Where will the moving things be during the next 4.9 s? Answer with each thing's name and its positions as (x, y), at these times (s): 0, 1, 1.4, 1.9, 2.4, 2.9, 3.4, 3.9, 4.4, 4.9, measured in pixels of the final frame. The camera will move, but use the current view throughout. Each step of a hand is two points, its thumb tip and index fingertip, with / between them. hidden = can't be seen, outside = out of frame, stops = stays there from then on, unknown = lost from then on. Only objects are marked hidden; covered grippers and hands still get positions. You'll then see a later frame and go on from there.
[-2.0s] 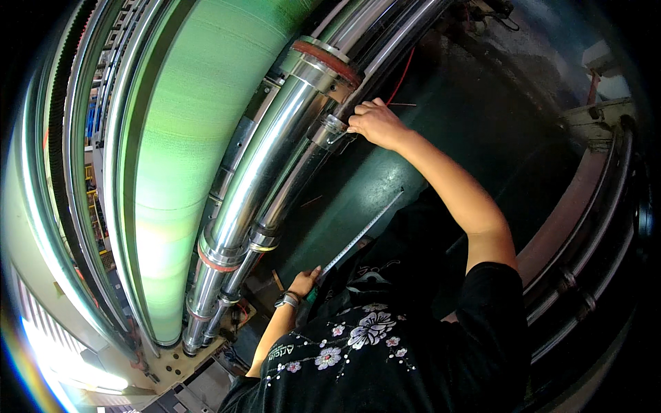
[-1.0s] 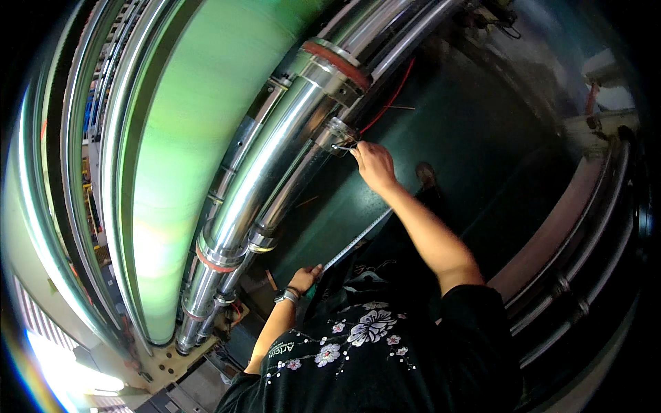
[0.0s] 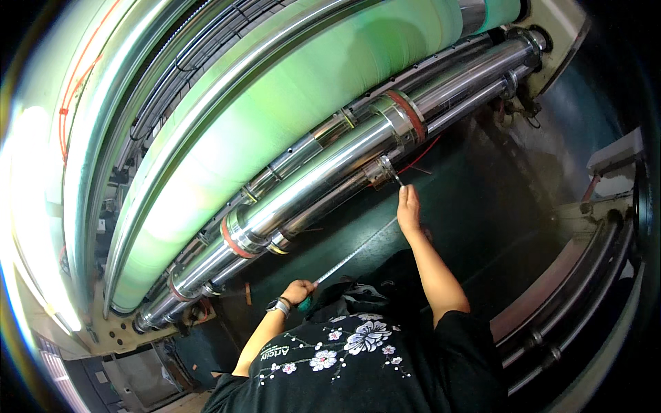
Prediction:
green tape measure: (304, 303) (329, 314) (359, 308) (361, 302) (373, 293) (369, 294) (377, 300) stops
silver hex key: (398, 180) (378, 94) (356, 101) (334, 107) (325, 117) (330, 129) (325, 128) stops
steel collar with red ring: (400, 117) (401, 120) (383, 131) (369, 141) (362, 149) (360, 147) stops
left hand: (317, 284)/(312, 293) (332, 296)/(331, 304) (362, 290)/(359, 299) (365, 281)/(362, 293) (377, 269)/(373, 283) (373, 270)/(369, 282) (383, 279)/(379, 289) (384, 284)/(381, 292) stops
right hand: (402, 187)/(402, 192) (395, 99)/(392, 92) (369, 103)/(376, 103) (353, 111)/(359, 110) (343, 118)/(350, 117) (344, 126)/(348, 122) stops

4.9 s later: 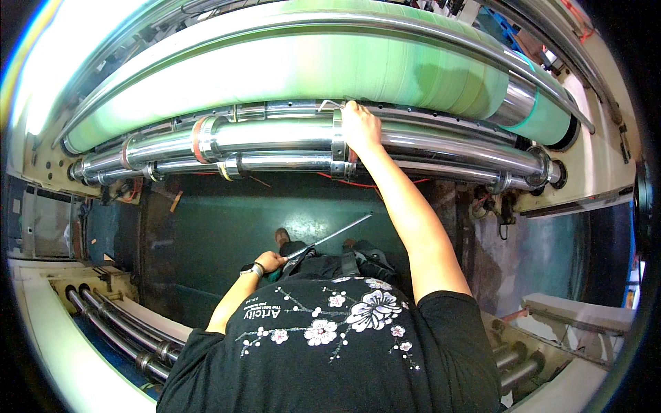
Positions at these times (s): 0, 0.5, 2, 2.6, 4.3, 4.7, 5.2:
green tape measure: (274, 273) (273, 270) (259, 260) (231, 254) (189, 250) (150, 243) (139, 262)
silver hex key: (330, 102) (334, 102) (347, 148) (352, 165) (248, 181) (153, 184) (158, 172)
left hand: (287, 259)/(281, 265) (288, 256)/(281, 262) (272, 246)/(266, 251) (245, 243)/(240, 246) (200, 240)/(196, 246) (156, 232)/(155, 237) (143, 248)/(143, 255)
right hand: (344, 110)/(352, 111) (345, 110)/(354, 111) (355, 153)/(364, 150) (355, 172)/(360, 177) (257, 192)/(257, 193) (157, 188)/(159, 187) (160, 174)/(162, 174)

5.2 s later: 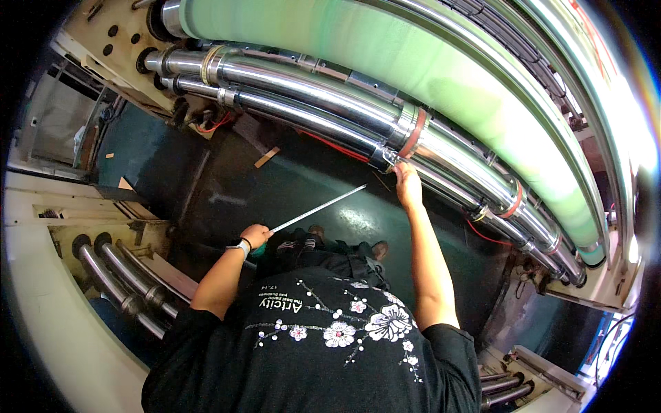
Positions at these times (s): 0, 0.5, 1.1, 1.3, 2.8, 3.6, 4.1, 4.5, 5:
green tape measure: (257, 249) (254, 248) (262, 251) (265, 254) (248, 250) (233, 255) (233, 248) (232, 255) (233, 255)
silver hex key: (391, 162) (391, 163) (386, 170) (391, 171) (373, 183) (374, 176) (371, 174) (365, 173) (363, 172)
left hand: (274, 231)/(265, 239) (268, 230)/(260, 239) (275, 234)/(268, 242) (277, 234)/(271, 244) (260, 232)/(255, 240) (245, 239)/(240, 248) (246, 231)/(240, 240) (248, 238)/(240, 248) (249, 238)/(241, 247)
right hand: (397, 169)/(397, 169) (391, 164)/(395, 162) (390, 164)/(398, 167) (398, 166)/(402, 171) (387, 187)/(392, 189) (383, 183)/(384, 185) (373, 180)/(377, 181) (363, 176)/(368, 173) (364, 174)/(366, 176)

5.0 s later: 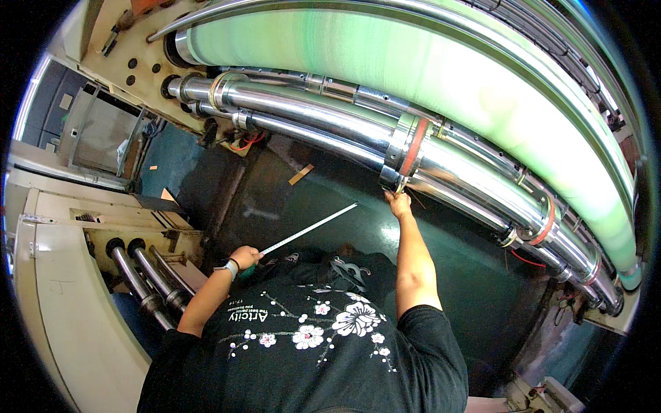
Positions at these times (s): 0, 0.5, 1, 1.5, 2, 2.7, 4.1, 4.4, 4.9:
green tape measure: (247, 269) (247, 270) (254, 267) (256, 269) (253, 266) (263, 264) (250, 271) (250, 262) (209, 254)
silver hex key: (385, 190) (385, 189) (388, 193) (389, 194) (390, 192) (392, 194) (379, 196) (411, 234) (393, 226)
left hand: (263, 255)/(256, 263) (264, 255)/(255, 263) (271, 253)/(263, 261) (272, 253)/(264, 263) (268, 252)/(261, 261) (280, 250)/(271, 257) (265, 256)/(259, 263) (265, 247)/(259, 254) (227, 240)/(221, 247)
right hand: (385, 193)/(388, 194) (387, 194)/(392, 198) (388, 197)/(398, 202) (389, 197)/(397, 204) (390, 196)/(400, 199) (397, 199)/(400, 203) (406, 194)/(403, 193) (425, 219)/(422, 218) (425, 194)/(411, 199)

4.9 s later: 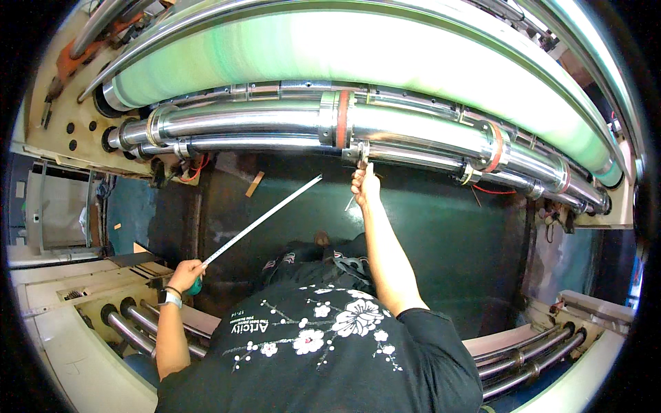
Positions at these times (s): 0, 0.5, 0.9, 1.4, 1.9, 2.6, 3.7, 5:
green tape measure: (193, 286) (196, 264) (266, 216) (311, 187) (294, 175) (303, 171) stops
silver hex key: (351, 200) (360, 200) (355, 213) (400, 207) (388, 197) (403, 190) (353, 199) (332, 188)
left hand: (204, 267)/(201, 275) (212, 246)/(207, 253) (291, 201)/(280, 206) (339, 175)/(327, 181) (321, 165)/(311, 172) (329, 162)/(321, 166) (329, 152)/(323, 149) (327, 156)/(319, 153)
right hand: (370, 161)/(359, 170) (364, 158)/(362, 169) (363, 177)/(361, 186) (431, 179)/(416, 177) (419, 167)/(409, 167) (430, 166)/(427, 169) (375, 167)/(356, 169) (366, 166)/(350, 161)

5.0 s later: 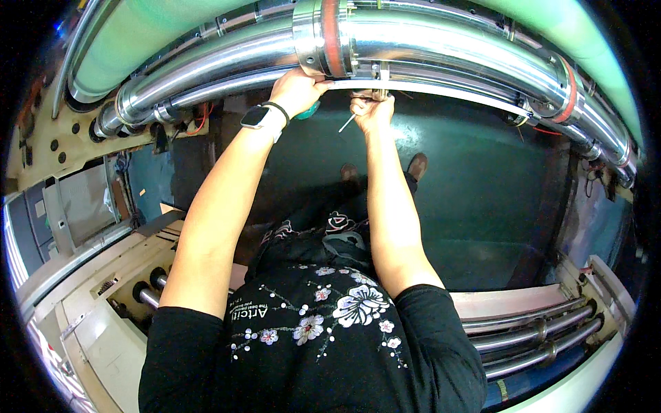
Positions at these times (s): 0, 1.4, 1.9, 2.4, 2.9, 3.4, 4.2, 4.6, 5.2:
right hand: (390, 92)/(367, 87) (383, 90)/(367, 89) (385, 90)/(363, 88) (379, 87)/(365, 81) (378, 88)/(365, 81) (378, 86)/(364, 81) (378, 87)/(363, 83) (423, 90)/(405, 98) (530, 116)/(530, 116)

